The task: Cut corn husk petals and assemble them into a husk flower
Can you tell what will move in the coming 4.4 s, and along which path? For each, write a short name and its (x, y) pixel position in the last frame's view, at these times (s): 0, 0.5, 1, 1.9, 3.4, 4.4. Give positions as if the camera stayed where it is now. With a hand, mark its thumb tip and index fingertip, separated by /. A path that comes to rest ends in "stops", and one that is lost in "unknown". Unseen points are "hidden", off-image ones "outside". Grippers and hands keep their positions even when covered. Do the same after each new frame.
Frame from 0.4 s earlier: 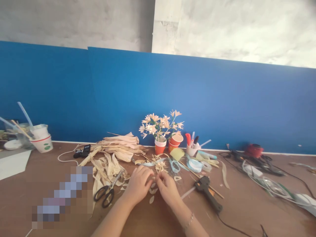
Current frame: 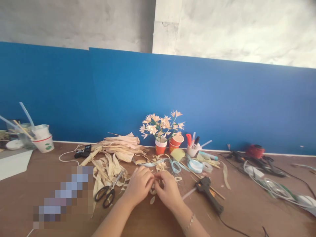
left hand: (152, 177)/(153, 181) (150, 178)/(152, 183) (150, 178)/(152, 182) (152, 178)/(153, 184) (140, 170)/(145, 173) (139, 180)/(136, 182)
right hand: (157, 180)/(155, 179) (159, 179)/(159, 183) (158, 179)/(156, 182) (159, 179)/(156, 181) (166, 174)/(162, 172) (165, 174)/(161, 173)

